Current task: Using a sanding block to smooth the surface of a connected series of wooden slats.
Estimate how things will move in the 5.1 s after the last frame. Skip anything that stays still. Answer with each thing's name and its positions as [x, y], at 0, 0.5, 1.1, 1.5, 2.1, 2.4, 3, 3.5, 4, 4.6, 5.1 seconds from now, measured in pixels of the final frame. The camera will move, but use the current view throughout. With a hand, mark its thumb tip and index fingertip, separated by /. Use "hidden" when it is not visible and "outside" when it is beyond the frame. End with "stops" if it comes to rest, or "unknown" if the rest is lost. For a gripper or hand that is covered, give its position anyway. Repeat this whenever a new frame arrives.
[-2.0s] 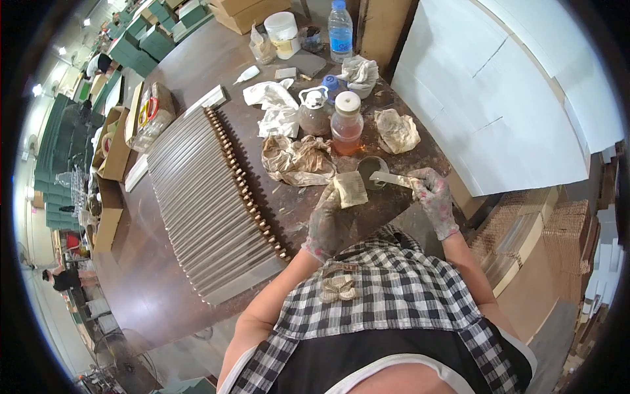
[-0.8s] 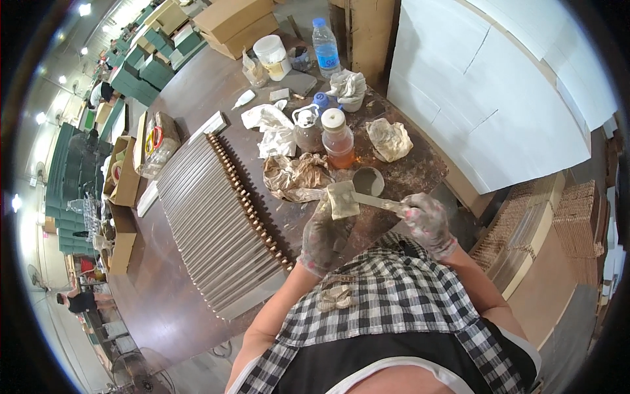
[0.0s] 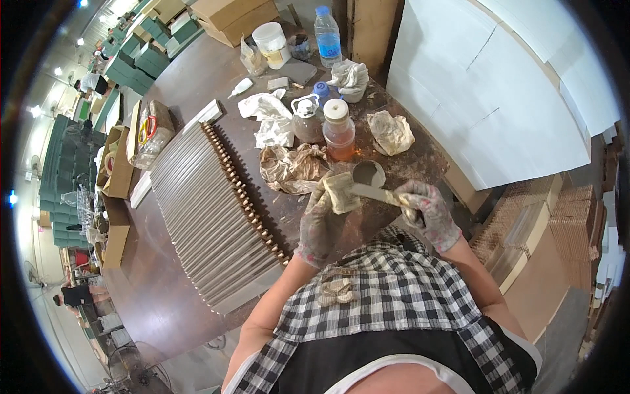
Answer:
flat metal spatula: [380, 195] [384, 178] [392, 181] [374, 196] [378, 189] [379, 177] [381, 193] [370, 186] [372, 186] [370, 184] [375, 183]
right hand: [400, 195]/[392, 195] [390, 180]/[388, 174] [412, 182]/[407, 180] [397, 191]/[391, 191] [395, 190]/[393, 189] [405, 193]/[408, 191] [406, 200]/[404, 196] [399, 194]/[395, 190] [395, 189]/[390, 187] [400, 183]/[395, 183] [402, 180]/[397, 181]

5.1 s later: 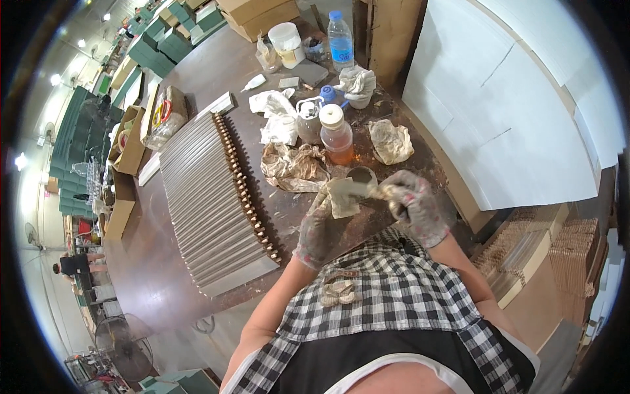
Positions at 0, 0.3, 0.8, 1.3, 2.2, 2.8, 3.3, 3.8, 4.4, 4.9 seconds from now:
yellow sponge block: [343, 198] [341, 198] [309, 189] [319, 209] [342, 213] [338, 207] [318, 216] [312, 209] [321, 210] [343, 203]
flat metal spatula: [366, 190] [365, 188] [382, 189] [372, 170] [392, 131] hidden hidden hidden hidden hidden
stained plastic jug with white cap and handle: [309, 123] [309, 123] [309, 123] [309, 123] [309, 123] [309, 123] [309, 123] [316, 55] [360, 180] [364, 177]
left hand: [328, 199]/[336, 181] [326, 198]/[334, 182] [296, 193]/[301, 177] [305, 214]/[316, 203] [328, 213]/[340, 202] [325, 209]/[335, 196] [314, 227]/[316, 208] [302, 216]/[310, 201] [314, 218]/[323, 199] [335, 207]/[343, 193]
right hand: [393, 190]/[388, 191] [393, 188]/[388, 188] [403, 182]/[399, 183] [394, 166]/[390, 165] [407, 125]/[401, 119] [346, 140]/[346, 105] [322, 105]/[306, 91] [343, 34]/[341, 19] [372, 191]/[369, 170] [374, 197]/[385, 161]

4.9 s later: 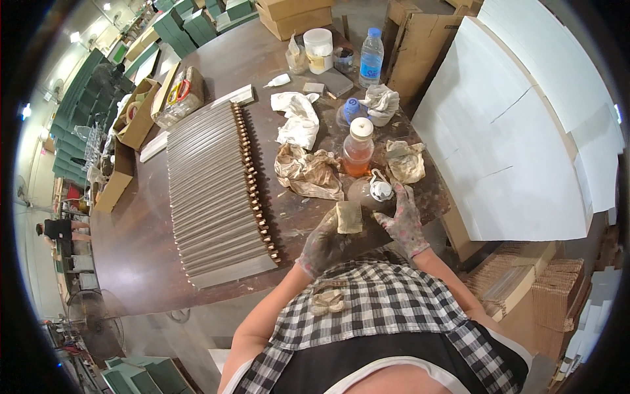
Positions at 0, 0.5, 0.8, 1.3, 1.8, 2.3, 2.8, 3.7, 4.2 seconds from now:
yellow sponge block: [348, 217] [336, 194] [335, 186] [320, 211] [267, 227] [282, 206] [276, 213] [328, 208] [386, 203]
stained plastic jug with white cap and handle: [372, 194] [359, 176] [358, 167] stops
crumpled brown-stained rag: [308, 171] [308, 171] [308, 171] [308, 171] [298, 182] [468, 180] [477, 99] hidden hidden
left hand: [341, 219]/[350, 207] [323, 195]/[336, 189] [325, 193]/[337, 185] [302, 212]/[315, 195] [252, 235]/[267, 216] [263, 211]/[286, 189] [296, 222]/[286, 196] [313, 195]/[322, 178] [304, 126]/[289, 124]
right hand: [378, 215]/[393, 182] [364, 196]/[376, 164] [363, 185]/[372, 153] [342, 199]/[336, 193] [316, 170]/[311, 169] [496, 176]/[481, 159] [483, 112]/[485, 107] [344, 201]/[329, 189] [402, 199]/[393, 186]

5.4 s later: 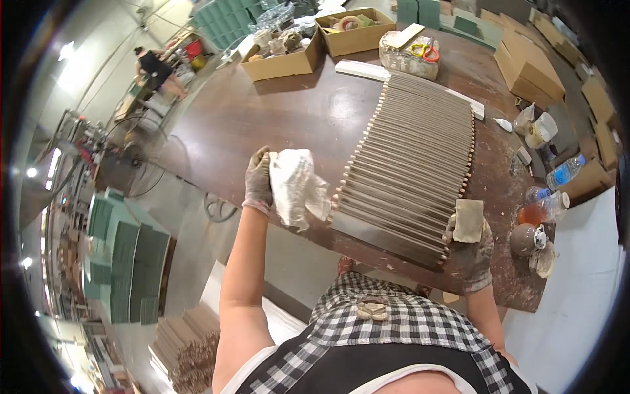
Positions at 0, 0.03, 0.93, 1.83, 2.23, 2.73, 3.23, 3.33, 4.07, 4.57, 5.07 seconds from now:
yellow sponge block: [469, 221] [461, 215] [480, 138] [478, 90] [511, 136] [506, 174] [509, 180] stops
white cloth: [297, 187] [302, 186] [330, 162] [371, 116] [359, 121] [357, 125] [359, 127] [359, 127] [319, 84] [306, 79] [302, 109]
cardboard box of cups and rags: [282, 53] [282, 53] [282, 53] [282, 53] [282, 53] [282, 53] [282, 53] [282, 53] [282, 53] [282, 52] [291, 75]
left hand: [270, 156]/[279, 152] [272, 153]/[275, 148] [338, 130]/[338, 136] [393, 95]/[392, 86] [363, 97]/[364, 92] [357, 102]/[361, 99] [359, 103]/[362, 100] [361, 104]/[363, 101] [310, 65]/[300, 53] [300, 62]/[302, 61] [298, 95]/[297, 88]
right hand: [487, 219]/[463, 211] [482, 217]/[458, 207] [497, 160]/[490, 151] [492, 108]/[491, 105] [521, 160]/[520, 157] [515, 193]/[510, 192] [520, 203]/[514, 203] [520, 208]/[514, 207] [423, 72]/[420, 67] [348, 72]/[348, 71] [322, 75]/[336, 81]

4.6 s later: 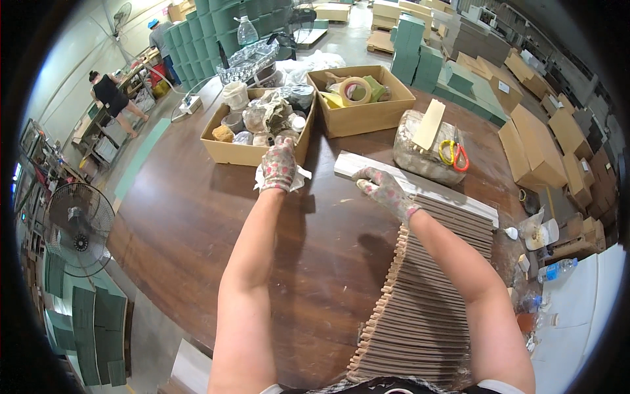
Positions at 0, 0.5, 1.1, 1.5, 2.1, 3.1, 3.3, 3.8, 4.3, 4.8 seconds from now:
white cloth: [294, 178] [296, 257] [268, 242] [264, 263] [385, 244] [493, 209] [494, 203] [486, 211] [390, 182] [380, 183]
cardboard box of cups and rags: [261, 126] [274, 168] [276, 172] [277, 185] [430, 155] [504, 174] [501, 170] [493, 168] [494, 171] [494, 175]
left hand: [287, 149]/[289, 146] [293, 226]/[291, 215] [249, 213]/[265, 211] [245, 235]/[257, 233] [358, 194]/[372, 195] [481, 188]/[489, 187] [481, 184]/[488, 185] [470, 184]/[476, 175] [373, 155]/[370, 128] [374, 155]/[375, 132]
right hand: [359, 184]/[356, 179] [321, 183]/[334, 183] [318, 197]/[315, 198] [343, 216]/[338, 208] [499, 205]/[492, 194] [533, 197]/[529, 190] [528, 192]/[524, 184] [516, 187]/[518, 179] [520, 199]/[519, 185] [520, 204]/[518, 189]

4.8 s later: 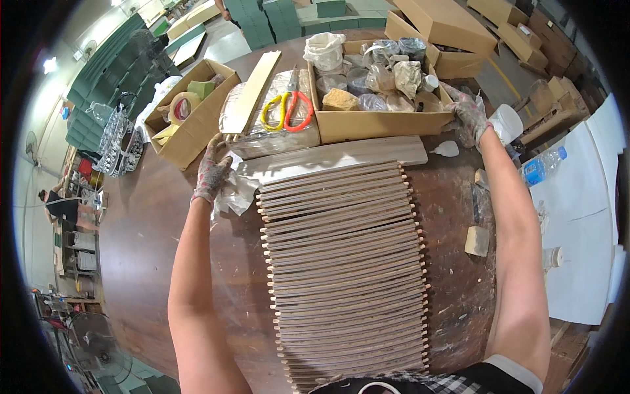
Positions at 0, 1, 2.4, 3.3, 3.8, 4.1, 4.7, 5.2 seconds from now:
white cloth: [234, 190] [240, 188] [242, 234] [207, 305] stops
cardboard box of cups and rags: [379, 91] [359, 102] stops
plastic-wrapped bundle: [270, 116] [271, 116] [252, 126] stops
red and yellow scissors: [286, 109] [294, 107] [267, 117] stops
short pale wooden strip: [251, 93] [251, 93] [232, 103] stops
long white boards: [320, 160] [320, 160] [307, 163] stops
left hand: [229, 158]/[220, 134] [239, 152]/[229, 127] [244, 192]/[233, 174] [234, 263]/[218, 241] [286, 230]/[265, 206] [279, 204]/[256, 184] [279, 196]/[267, 181] [286, 213]/[260, 190]
right hand: [446, 106]/[436, 87] [316, 104]/[321, 97] [425, 155]/[435, 144] [434, 214]/[437, 194] [398, 216]/[408, 184] [396, 185]/[415, 160] [395, 173]/[403, 159] [393, 188]/[410, 164]

